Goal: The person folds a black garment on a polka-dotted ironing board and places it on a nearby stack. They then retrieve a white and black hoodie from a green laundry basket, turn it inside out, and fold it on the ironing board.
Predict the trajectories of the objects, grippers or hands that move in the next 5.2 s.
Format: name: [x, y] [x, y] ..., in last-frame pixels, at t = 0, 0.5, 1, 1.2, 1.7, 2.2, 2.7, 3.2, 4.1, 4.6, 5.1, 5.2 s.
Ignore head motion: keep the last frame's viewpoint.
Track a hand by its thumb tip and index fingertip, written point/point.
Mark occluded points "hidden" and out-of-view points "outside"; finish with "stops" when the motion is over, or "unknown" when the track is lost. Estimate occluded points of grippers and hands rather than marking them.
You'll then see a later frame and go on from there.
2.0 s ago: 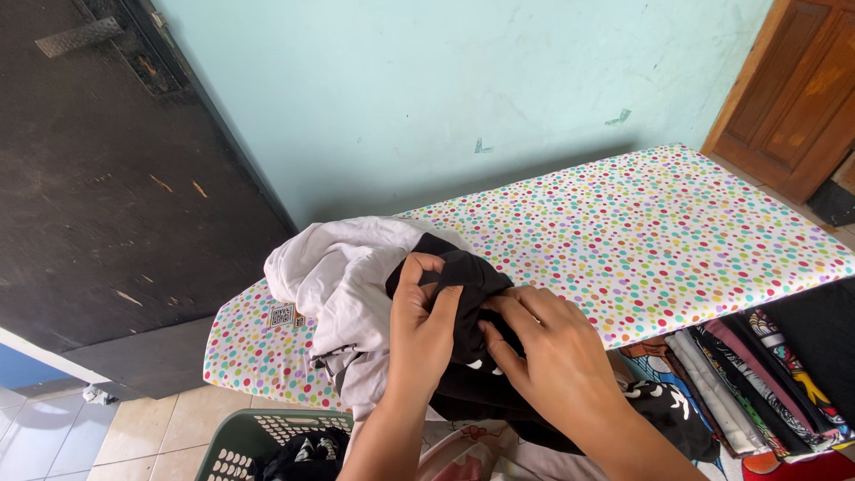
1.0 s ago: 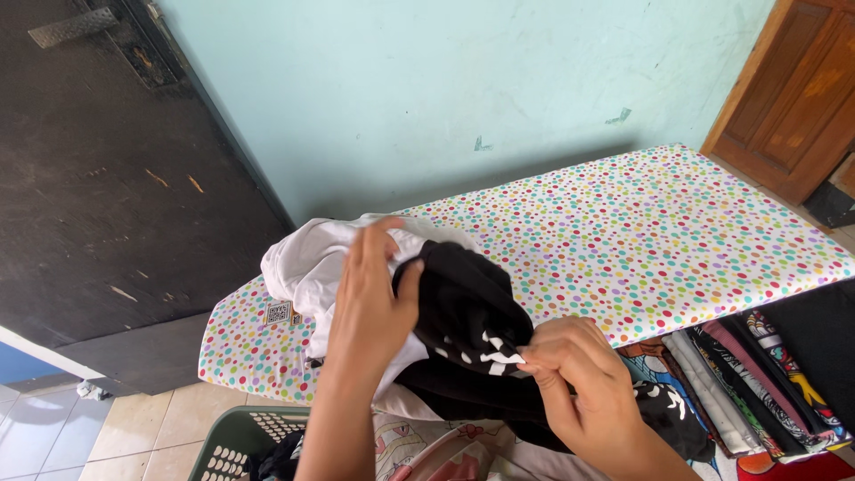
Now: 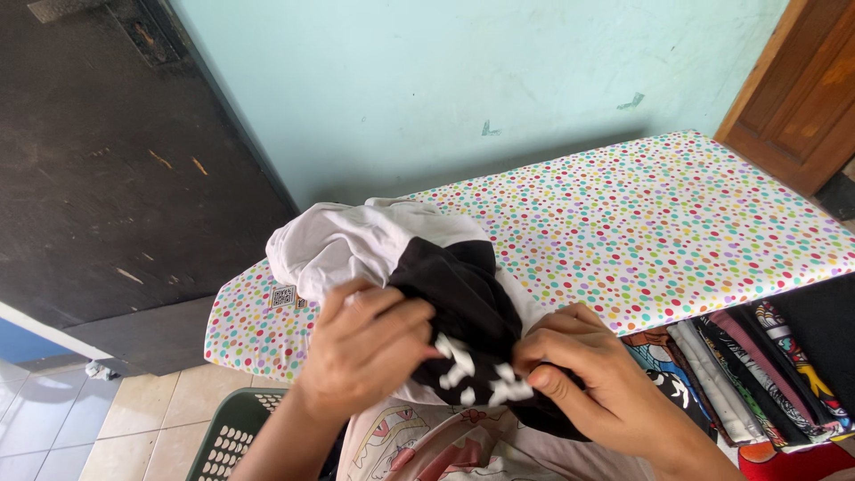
white and black hoodie: [427, 294] [420, 303] [412, 286] [421, 297] [413, 289] [415, 286] [405, 293] [406, 295] [440, 311] [448, 304] [409, 302] [408, 304]
left hand: [435, 343]/[428, 326] [441, 396]/[445, 394] [456, 337]/[427, 285] [427, 290]/[420, 257] [477, 318]/[453, 280] [421, 316]/[419, 267] [468, 280]/[446, 230] [474, 270]/[490, 215] [482, 248]/[444, 225] [392, 233]/[370, 217] [504, 274]/[492, 274] [513, 292]/[491, 283]
right hand: [527, 365]/[520, 359] [508, 279]/[498, 268] [466, 337]/[470, 290] [495, 333]/[481, 286] [514, 296]/[502, 261] [492, 318]/[477, 267] [494, 316]/[491, 300] [499, 289]/[502, 287] [574, 277]/[560, 273] [652, 242]/[651, 233] [541, 342]/[534, 324] [536, 347]/[521, 332]

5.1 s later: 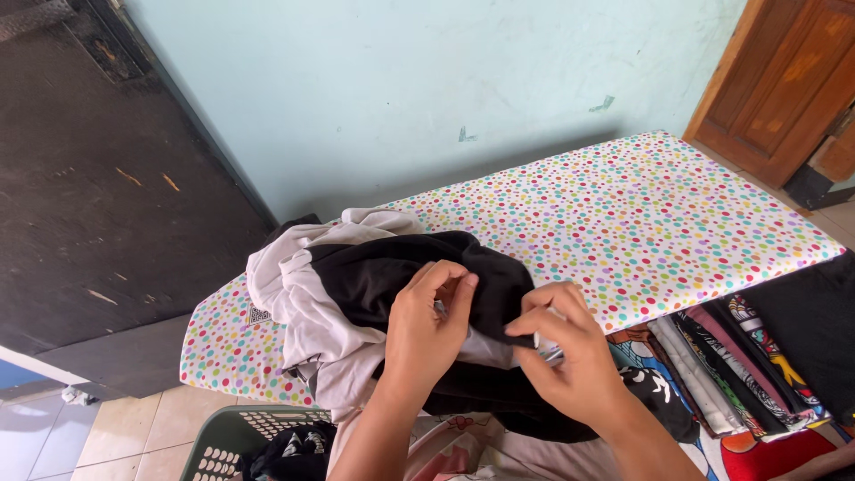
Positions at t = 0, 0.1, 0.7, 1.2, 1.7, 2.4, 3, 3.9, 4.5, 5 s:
white and black hoodie: [387, 314] [387, 316] [424, 319] [396, 316] [398, 315] [405, 313] [428, 318] [398, 311] [425, 326] [432, 328]
left hand: [481, 281]/[469, 282] [491, 298]/[469, 290] [432, 266]/[424, 277] [486, 286]/[483, 318] [516, 301]/[490, 331] [518, 295]/[515, 256] [416, 251]/[410, 233] [505, 278]/[482, 290] [469, 230]/[472, 241] [452, 242]/[462, 257]
right hand: [521, 346]/[512, 329] [516, 352]/[500, 339] [505, 350]/[500, 338] [508, 333]/[503, 311] [507, 311]/[495, 314] [533, 298]/[517, 282] [683, 258]/[698, 247] [582, 312]/[590, 310] [566, 332]/[581, 316] [551, 332]/[559, 312]

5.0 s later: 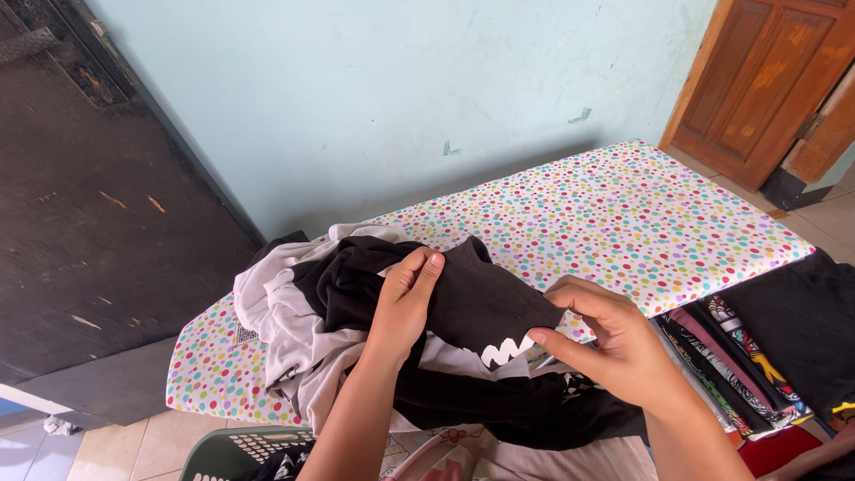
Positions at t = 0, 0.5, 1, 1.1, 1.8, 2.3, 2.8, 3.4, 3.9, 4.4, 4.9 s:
white and black hoodie: [421, 341] [421, 345] [392, 336] [372, 332] [398, 296] [447, 185] [409, 140] [440, 248] [444, 246] [431, 251] [434, 239]
left hand: [439, 255]/[449, 270] [436, 254]/[450, 268] [215, 268]/[236, 267] [22, 293]/[29, 309] [264, 268]/[236, 230] [172, 71]/[215, 69] [86, 175]/[114, 167] [355, 332]/[347, 279] [365, 229]/[364, 228] [360, 165]/[356, 165] [359, 155]/[353, 156]
right hand: [537, 342]/[544, 322] [528, 348]/[541, 332] [493, 355]/[491, 283] [476, 399]/[476, 301] [586, 253]/[567, 233] [643, 49]/[627, 62] [702, 129]/[687, 103] [539, 300]/[539, 269] [543, 205]/[542, 201] [448, 257]/[451, 252] [454, 197]/[465, 184]

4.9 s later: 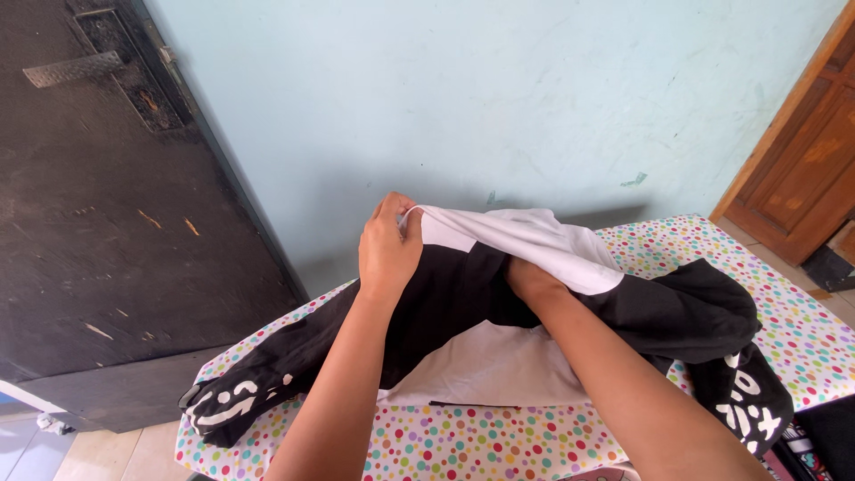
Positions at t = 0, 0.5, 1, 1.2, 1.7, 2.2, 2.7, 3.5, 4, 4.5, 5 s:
white and black hoodie: [481, 301] [500, 305] [530, 345] [547, 366] [550, 355] [513, 320] [506, 354] [485, 400] [482, 409] [492, 448] [468, 390]
left hand: [417, 210]/[409, 208] [407, 203]/[400, 204] [440, 269]/[427, 271] [463, 290]/[432, 282] [496, 250]/[492, 258] [301, 205]/[287, 199] [486, 433]/[471, 343] [269, 407]/[244, 344] outside outside [396, 465]/[398, 410]
right hand: [502, 251]/[515, 238] [552, 338]/[549, 322] [651, 347]/[652, 329] [626, 438]/[655, 419] [676, 406]/[680, 388] [807, 401]/[772, 381] [629, 462]/[612, 441] outside outside outside [566, 380]/[538, 353]

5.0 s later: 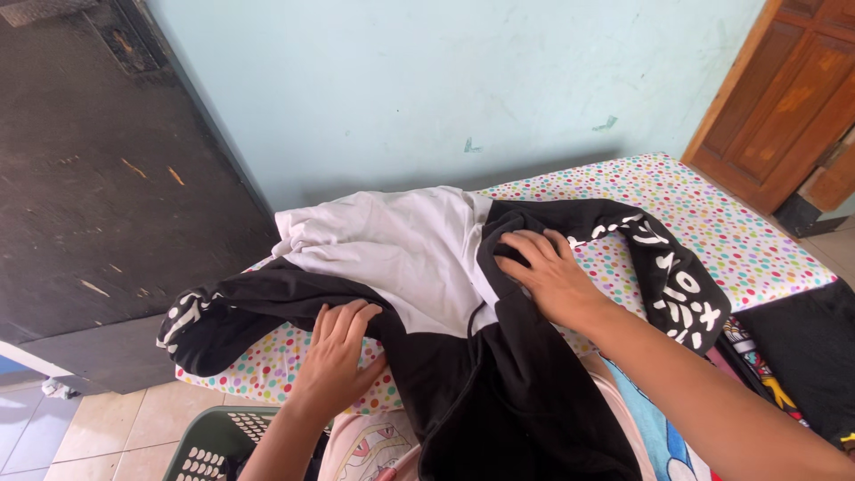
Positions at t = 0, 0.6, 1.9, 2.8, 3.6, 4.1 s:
white and black hoodie: [441, 294] [435, 231] [440, 141] [434, 259] [428, 253] [522, 230]
left hand: [380, 358]/[378, 310] [312, 176]/[311, 156] [273, 98]/[270, 67] [260, 376]/[241, 339] [336, 330]/[363, 277] [333, 239]/[381, 204]
right hand: [528, 283]/[503, 261] [547, 127]/[552, 115] [599, 62]/[597, 49] [622, 321]/[613, 297] [556, 296]/[546, 266] [685, 104]/[684, 93]

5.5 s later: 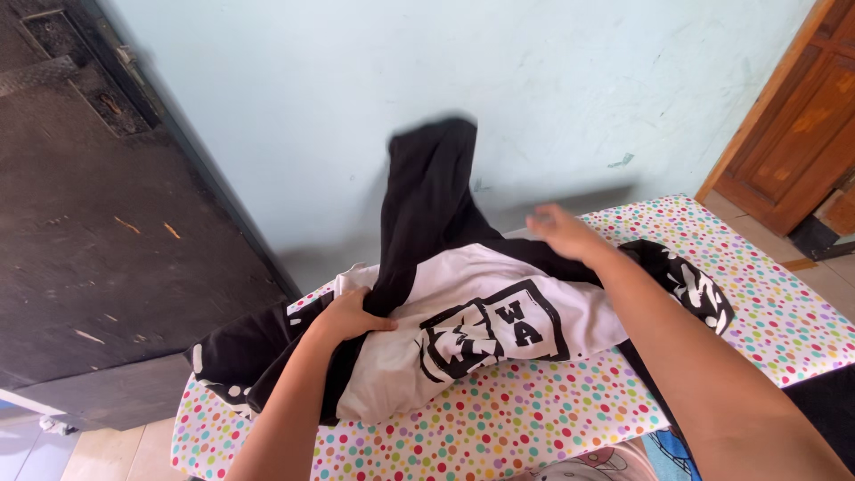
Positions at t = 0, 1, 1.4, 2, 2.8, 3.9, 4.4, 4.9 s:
white and black hoodie: [454, 301] [453, 317] [443, 291] [450, 292] [423, 245] [406, 226] [348, 299] [390, 340]
left hand: [393, 327]/[370, 292] [342, 268]/[332, 265] [375, 182]/[383, 190] [443, 215]/[449, 182] [429, 47]/[382, 22] [292, 129]/[213, 73] [177, 289]/[133, 293] [271, 450]/[255, 412]
right hand: [526, 219]/[534, 209] [512, 216]/[526, 221] [463, 163]/[468, 176] [458, 192]/[448, 207] [357, 251]/[375, 233] [648, 260]/[638, 248] [744, 261]/[735, 252] [735, 333]/[759, 352]

